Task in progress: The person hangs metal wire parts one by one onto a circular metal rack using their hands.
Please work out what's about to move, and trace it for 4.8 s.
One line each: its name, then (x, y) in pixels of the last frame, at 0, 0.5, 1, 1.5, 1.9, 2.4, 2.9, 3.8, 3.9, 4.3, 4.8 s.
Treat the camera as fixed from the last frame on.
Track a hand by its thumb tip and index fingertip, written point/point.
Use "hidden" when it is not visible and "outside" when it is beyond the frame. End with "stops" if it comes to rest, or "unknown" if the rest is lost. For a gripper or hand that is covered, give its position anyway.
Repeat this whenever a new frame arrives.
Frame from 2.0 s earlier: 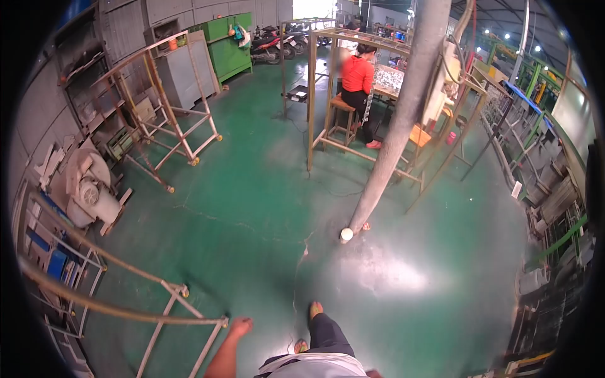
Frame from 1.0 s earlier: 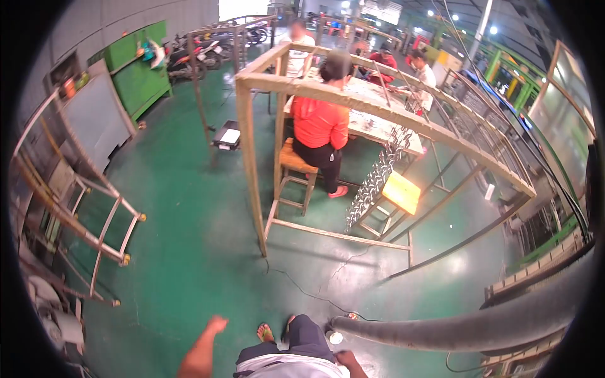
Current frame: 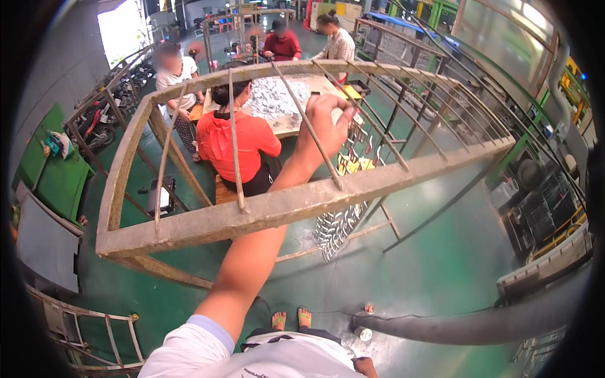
wire string of shiny metal parts: hidden (323, 215) (298, 230) (345, 341) outside hidden hidden hidden hidden hidden hidden
left hand: (351, 110)/(347, 108) (330, 104)/(325, 106) (294, 210)/(293, 203) (345, 331)/(343, 330) outside unknown
right hand: (352, 358)/(353, 361) (346, 363)/(345, 365) (348, 341)/(349, 341) (342, 353)/(351, 347) outside unknown

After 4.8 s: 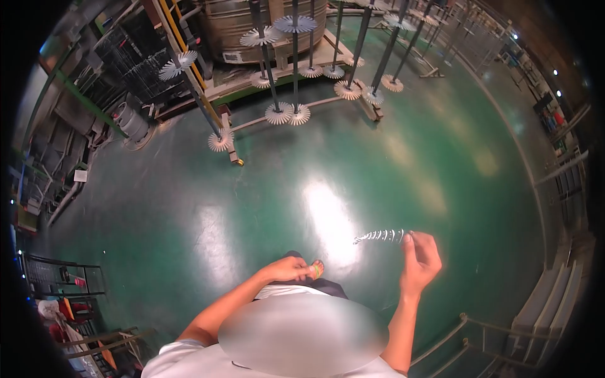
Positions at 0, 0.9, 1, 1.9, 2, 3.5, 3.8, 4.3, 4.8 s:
wire string of shiny metal parts: (382, 235) (342, 67) (344, 57) (369, 28) (368, 28) (363, 31) (363, 31) (364, 33) (368, 20)
left hand: (311, 268)/(303, 274) (254, 179)/(256, 186) (261, 185)/(261, 192) (278, 167)/(278, 174) (277, 174)/(277, 181) (285, 171)/(287, 178) (286, 172)/(287, 178) (290, 153)/(290, 160) (351, 22)/(348, 25)
right hand: (407, 238)/(410, 234) (363, 61)/(363, 61) (362, 51)/(362, 52) (375, 13)/(378, 15) stops

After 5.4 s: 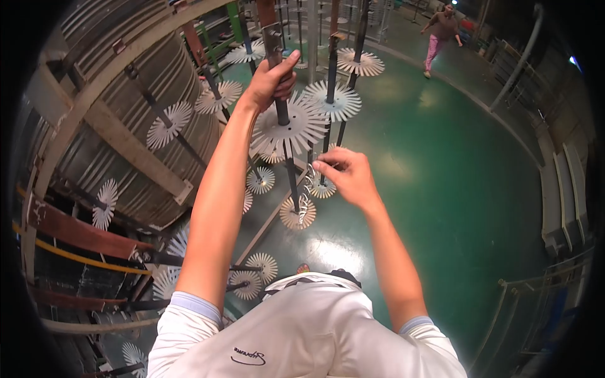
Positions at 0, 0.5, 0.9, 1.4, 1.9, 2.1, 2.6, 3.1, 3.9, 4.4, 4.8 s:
metal rack rod with two toothed discs and hook: (285, 126) (320, 111) (365, 165) (375, 194) (386, 194) (394, 190) (402, 192) (424, 220) (471, 221) (478, 227) (488, 237)
wire string of shiny metal parts: (306, 192) (378, 211) (419, 221) (409, 229) (422, 232) (434, 233) (464, 223) (460, 261) (463, 272) (461, 269) (457, 286)
left hand: (298, 54)/(282, 76) (336, 16)/(315, 45) (436, 77)/(417, 115) (443, 105)/(425, 145) (452, 114)/(436, 151) (460, 111)/(447, 147) (460, 133)/(440, 159) (481, 199)/(456, 203) (521, 216)/(508, 207) (522, 225)/(512, 211) (531, 236)/(520, 218)
right hand: (319, 165)/(320, 161) (394, 190)/(394, 187) (430, 203)/(429, 200) (426, 217)/(426, 211) (433, 219)/(433, 213) (440, 218)/(442, 212) (393, 280)/(397, 281) (313, 347)/(312, 345) (313, 314)/(307, 312) (245, 237)/(245, 234) (241, 231)/(243, 228)

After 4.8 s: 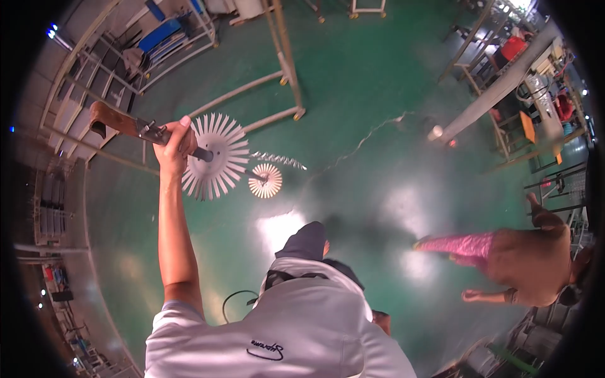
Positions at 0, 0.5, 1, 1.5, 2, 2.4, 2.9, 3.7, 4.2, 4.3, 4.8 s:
metal rack rod with two toothed discs and hook: (210, 156) (179, 194) (172, 196) (153, 207) (156, 203) (169, 197) (171, 190) (158, 201) (131, 211) (128, 212) (116, 227)
wire string of shiny metal parts: (279, 160) (235, 217) (221, 222) (228, 243) (203, 247) (216, 230) (224, 239) (196, 232) (159, 241) (156, 245) (142, 262)
wire string of shiny metal parts: hidden hidden hidden hidden hidden outside outside (352, 353) (254, 288) (242, 281) (213, 248)
left hand: (182, 116)/(176, 144) (154, 150)/(146, 173) (153, 150)/(143, 173) (145, 159)/(135, 182) (146, 163)/(134, 182) (151, 154)/(146, 171) (167, 150)/(156, 160) (129, 172)/(140, 176) (102, 177)/(121, 181) (97, 181)/(116, 184) (80, 199)/(101, 200)
right hand: (377, 310)/(374, 312) (353, 329)/(349, 327) (311, 326)/(307, 328) (322, 302)/(321, 304) (342, 334)/(346, 335) unknown

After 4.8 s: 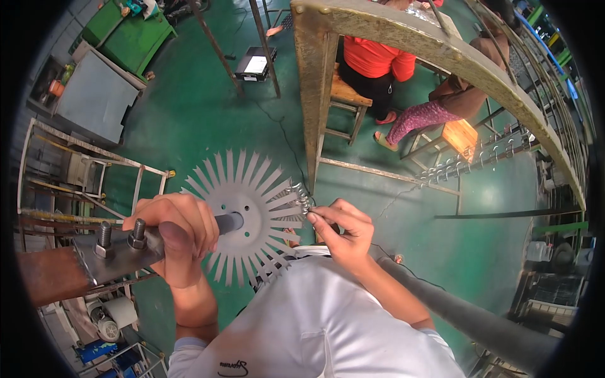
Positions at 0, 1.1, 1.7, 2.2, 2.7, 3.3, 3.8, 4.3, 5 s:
metal rack rod with two toothed discs and hook: (236, 220) (256, 236) (244, 228) (235, 226) (232, 221) (230, 208) (241, 210) (249, 219) (255, 222)
wire string of shiny metal parts: hidden (473, 168) (471, 162) (464, 153) (466, 130) (361, 188) (306, 217) (308, 203) hidden
left hand: (165, 231)/(186, 246) (175, 207)/(193, 233) (183, 197)/(191, 217) (183, 183)/(195, 215) (182, 181)/(193, 216) (185, 185)/(195, 218) (183, 200)/(200, 230) (200, 211)/(210, 228) (191, 187)/(201, 214)
right hand: (312, 218)/(314, 210) (536, 90)/(551, 99) (543, 99)/(548, 105) (545, 90)/(541, 85) (510, 100)/(510, 97) (395, 184)/(393, 180) (320, 223)/(317, 216) (307, 221)/(304, 211) (527, 126)/(532, 124)

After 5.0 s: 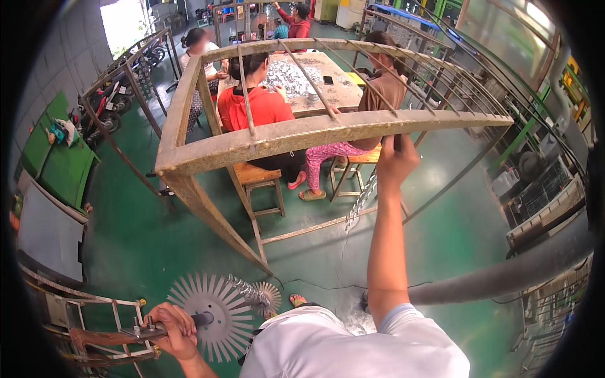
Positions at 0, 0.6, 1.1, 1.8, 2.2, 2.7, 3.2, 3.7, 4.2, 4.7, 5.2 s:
metal rack rod with two toothed discs and hook: (207, 318) (205, 318) (202, 311) (189, 312) (190, 314) (198, 317) (206, 322) (205, 323) (202, 318) stops
wire string of shiny metal parts: (364, 197) (351, 203) (328, 189) (267, 285) (245, 291) (244, 293) hidden hidden hidden hidden hidden
wire string of shiny metal parts: hidden hidden (315, 217) (315, 217) (315, 217) (315, 217) (315, 217) (365, 193) (329, 188) (296, 253) (279, 295)
left hand: (160, 309)/(174, 324) (157, 313)/(175, 330) (160, 312)/(176, 327) (152, 309)/(173, 327) (145, 316)/(171, 332) (148, 320)/(172, 336) (148, 311)/(170, 332) (151, 312)/(172, 332) (152, 310)/(173, 329) (150, 310)/(173, 331) (144, 309)/(170, 332)
right hand: (391, 130)/(396, 125) (402, 93)/(405, 95) (363, 133)/(362, 130) (280, 272)/(278, 266) (254, 300)/(248, 294) (254, 303)/(247, 296) (402, 143)/(402, 140) (410, 113)/(411, 109) (390, 119)/(387, 115) (345, 216)/(343, 212) (281, 291)/(278, 286)

